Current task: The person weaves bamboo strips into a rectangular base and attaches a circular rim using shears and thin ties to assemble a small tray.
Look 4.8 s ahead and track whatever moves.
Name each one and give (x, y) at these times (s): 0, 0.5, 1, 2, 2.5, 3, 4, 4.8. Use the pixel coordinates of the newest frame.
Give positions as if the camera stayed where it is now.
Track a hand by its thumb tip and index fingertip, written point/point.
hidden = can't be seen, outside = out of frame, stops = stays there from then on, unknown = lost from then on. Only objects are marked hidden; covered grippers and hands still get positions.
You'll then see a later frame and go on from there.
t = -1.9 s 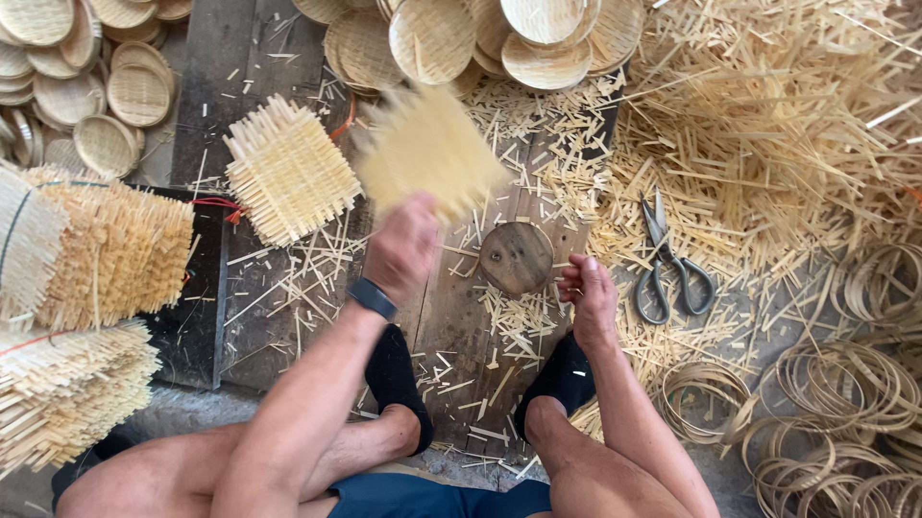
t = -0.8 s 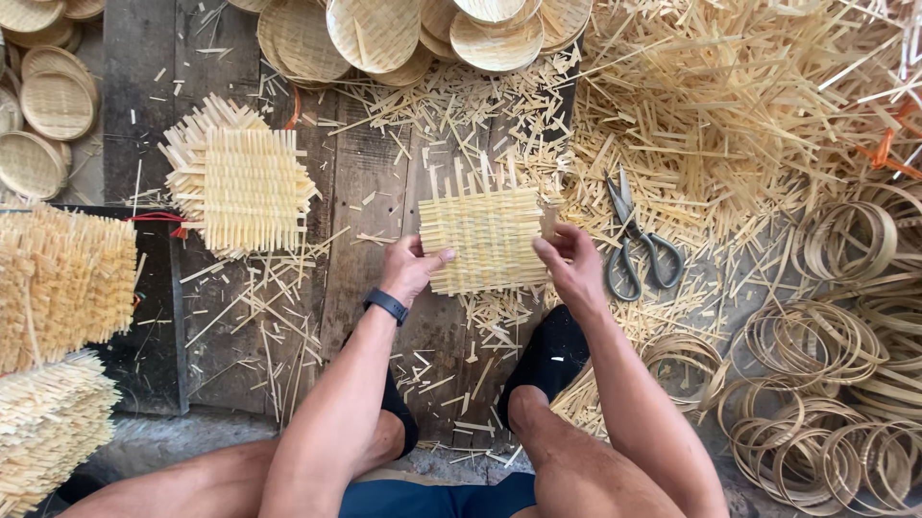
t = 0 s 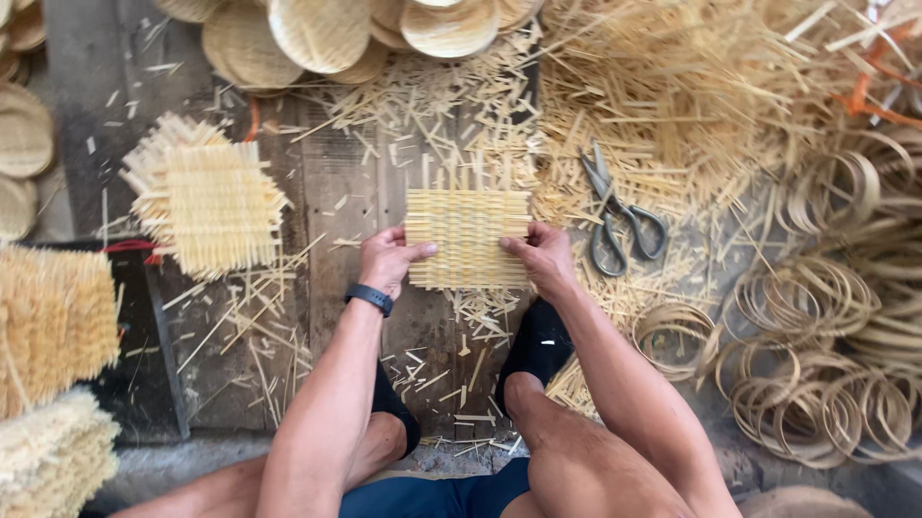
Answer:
thin bamboo rim ring: hidden hidden (759, 320) (508, 436) (496, 392) (458, 305) (472, 237) (475, 240)
left hand: (431, 246)/(418, 228) (415, 229)/(380, 209) (422, 207)/(395, 184) (434, 290)/(483, 321) (409, 232)/(439, 314) (417, 235)/(413, 263) (438, 233)/(430, 231) (439, 235)/(429, 230)
right hand: (502, 241)/(507, 235) (729, 299)/(739, 298) (749, 341)/(741, 341) (491, 359)/(493, 354) (447, 314)/(444, 304) (509, 240)/(511, 278) (511, 232)/(516, 223) (510, 234)/(514, 228)

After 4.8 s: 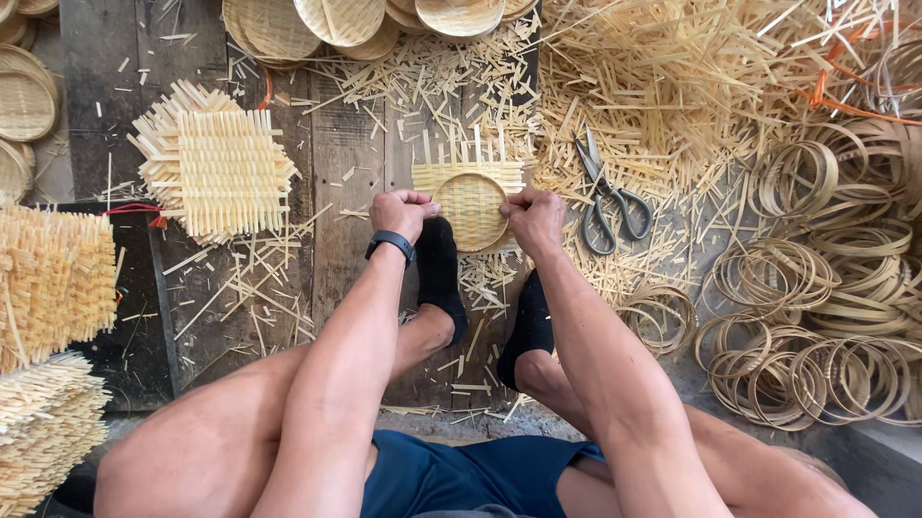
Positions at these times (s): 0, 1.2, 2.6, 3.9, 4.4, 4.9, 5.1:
woven bamboo mat: (468, 206) (481, 198) (474, 186) (494, 176) (481, 182) (487, 173) (492, 175)
round wooden mold with knob: hidden hidden (464, 214) (492, 209) stops
black-handled metal shears: (608, 199) (608, 199) (599, 205) (562, 210) stops
left hand: (434, 206)/(425, 201) (473, 159)/(474, 164) (463, 241)/(467, 231) (490, 231)/(494, 197) (499, 229)/(507, 204) (480, 229)/(499, 195) (502, 233)/(514, 198)
right hand: (505, 206)/(508, 201) (466, 242)/(463, 261) (597, 239)/(616, 221) (569, 231)/(598, 215) (557, 233)/(587, 213) (579, 225)/(596, 225) (562, 231)/(593, 213)

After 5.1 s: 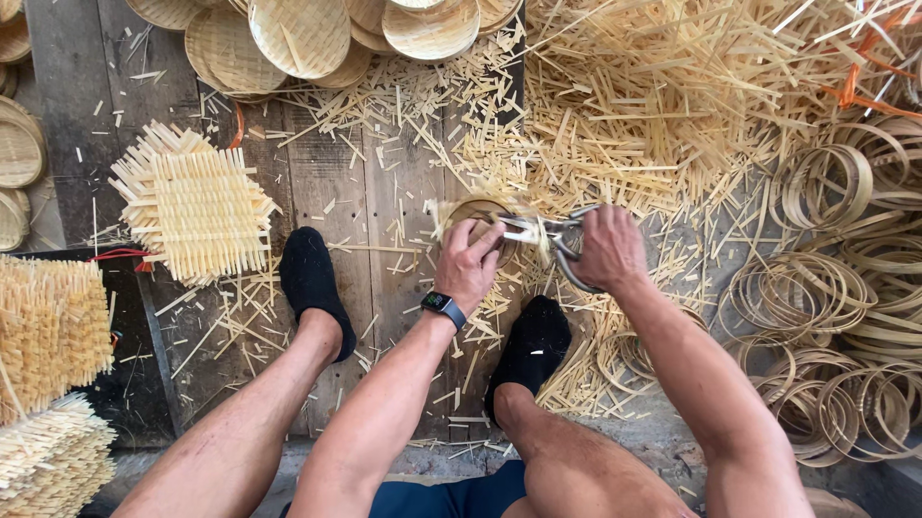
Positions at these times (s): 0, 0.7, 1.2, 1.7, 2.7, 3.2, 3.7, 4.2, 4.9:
woven bamboo mat: (473, 201) (481, 200) hidden hidden hidden (493, 273) (484, 262) (476, 251) hidden
round wooden mold with knob: (477, 233) (475, 229) (481, 231) (481, 233) (494, 253) (494, 249) (484, 256) (507, 261) (477, 247)
black-handled metal shears: (553, 230) (559, 227) (553, 226) (552, 225) (615, 217) stops
thin bamboo rim ring: hidden hidden hidden hidden (495, 250) (494, 251) (485, 256) (475, 250) hidden
left hand: (494, 254)/(503, 219) (495, 256)/(499, 223) (482, 254)/(502, 218) (489, 253)/(514, 234) (479, 238)/(468, 221) (461, 230)/(456, 233) (465, 253)/(466, 246) (465, 219)/(467, 215) (462, 232)/(468, 230)
right hand: (564, 246)/(598, 225) (577, 247)/(609, 231) (564, 242)/(598, 216) (567, 245)/(599, 214) (524, 241)/(526, 245) (530, 252)/(527, 260) (532, 250)/(539, 266) (525, 265)/(514, 248) (521, 243)/(490, 240)

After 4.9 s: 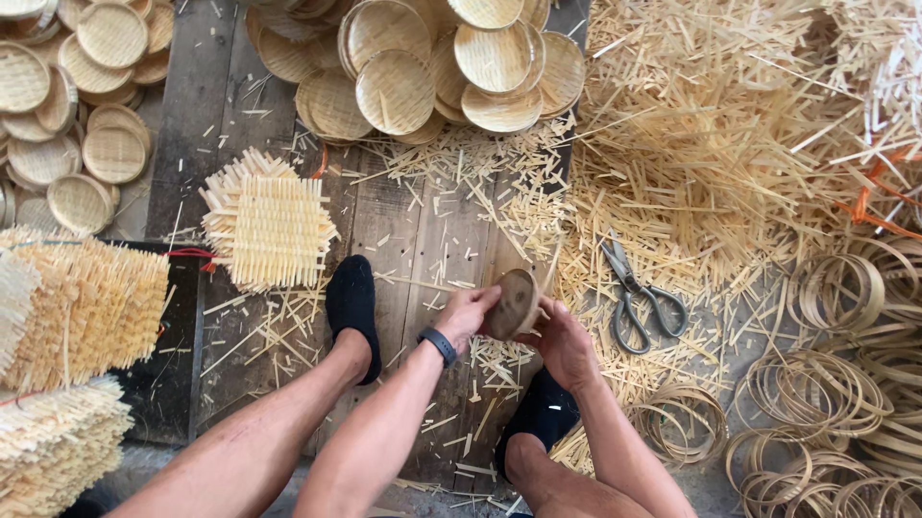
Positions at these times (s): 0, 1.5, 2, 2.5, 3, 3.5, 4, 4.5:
woven bamboo mat: (278, 232) (268, 222) (99, 222) (436, 230) (494, 287) (505, 287) (494, 299) (494, 299)
round wooden mold with knob: (511, 304) (489, 295) (489, 295) (489, 295) hidden hidden hidden hidden
thin bamboo rim ring: hidden hidden hidden hidden hidden hidden (678, 427) (674, 323)
left hand: (499, 288)/(503, 288) (241, 275)/(209, 229) (130, 289)/(43, 259) (414, 313)/(439, 275) (458, 294)/(430, 274) (464, 296)/(456, 284) (435, 277)/(411, 255) (569, 336)/(576, 312)
right hand: (558, 305)/(527, 298) (573, 300)/(548, 308) (575, 300)/(554, 307) (580, 290)/(547, 298) (529, 314)/(535, 306) (537, 312)/(544, 301) (689, 437)/(706, 435) (710, 349)/(712, 358)

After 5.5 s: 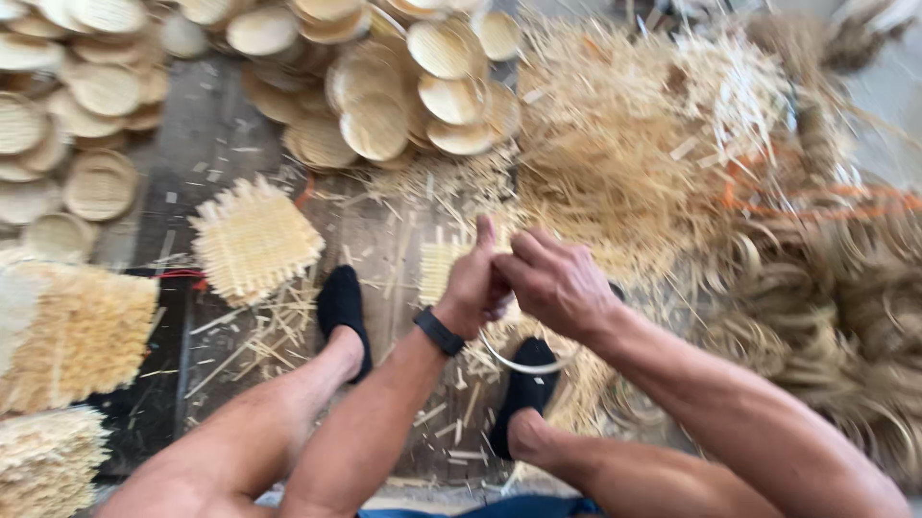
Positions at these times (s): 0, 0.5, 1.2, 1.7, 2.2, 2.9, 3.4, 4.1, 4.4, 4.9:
woven bamboo mat: (449, 270) (449, 270) (449, 270) (449, 270) (449, 270) (449, 270) (449, 270) (449, 270) (449, 270) (489, 268)
thin bamboo rim ring: (527, 331) (486, 242) (497, 277) (487, 269) (484, 272) (475, 280) (473, 282) (473, 280) (474, 288) (484, 277)
left hand: (479, 213)/(488, 276) (436, 198)/(465, 222) (481, 241)/(473, 260) (447, 222)/(457, 246) (435, 230)/(447, 245) (441, 273)/(439, 268) (442, 276)/(439, 269) (442, 280)/(438, 272) (441, 287)/(437, 278) (483, 248)/(483, 243)
right hand: (514, 271)/(503, 264) (508, 221)/(504, 213) (519, 240)/(524, 266) (540, 230)/(535, 261) (521, 251)/(518, 254) (507, 277)/(510, 273) (506, 278)/(510, 273) (504, 273)/(506, 271) (503, 282)/(507, 279) (473, 303)/(467, 319)

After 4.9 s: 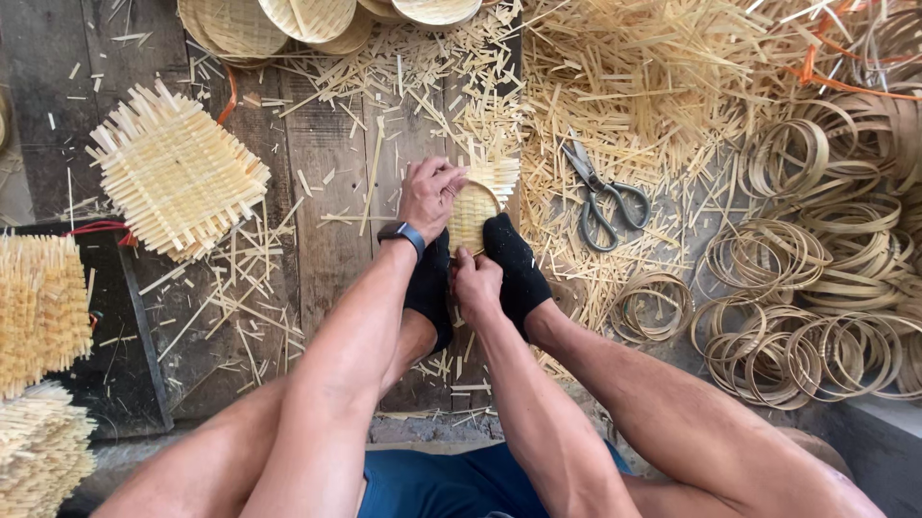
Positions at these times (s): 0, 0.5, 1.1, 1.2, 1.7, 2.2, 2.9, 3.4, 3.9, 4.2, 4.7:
woven bamboo mat: (474, 213) (469, 217) (472, 229) (479, 214) (466, 204) (472, 186) (486, 183) (486, 191) (477, 185) (497, 167) (497, 176)
black-handled metal shears: (604, 194) (604, 194) (604, 194) (604, 194) (588, 213) (585, 238) (535, 222) (535, 219) (531, 222) (542, 219) (532, 219)
left hand: (465, 184)/(465, 176) (464, 182)/(456, 188) (461, 206)/(455, 179) (457, 207)/(453, 186) (470, 248)/(438, 213) (473, 237)/(488, 210) (493, 234)/(475, 199) (483, 241)/(481, 204) (494, 238)/(491, 206) (491, 235)/(482, 205) (470, 234)/(497, 211)
right hand: (459, 248)/(453, 266) (493, 200)/(496, 204) (556, 184)/(557, 187) (642, 162)/(645, 161) (591, 248)/(615, 221) (576, 269)/(599, 270) (552, 235)/(576, 225) (548, 235)/(574, 217) (556, 232)/(572, 224) (547, 234)/(579, 213) (562, 221)/(577, 216)

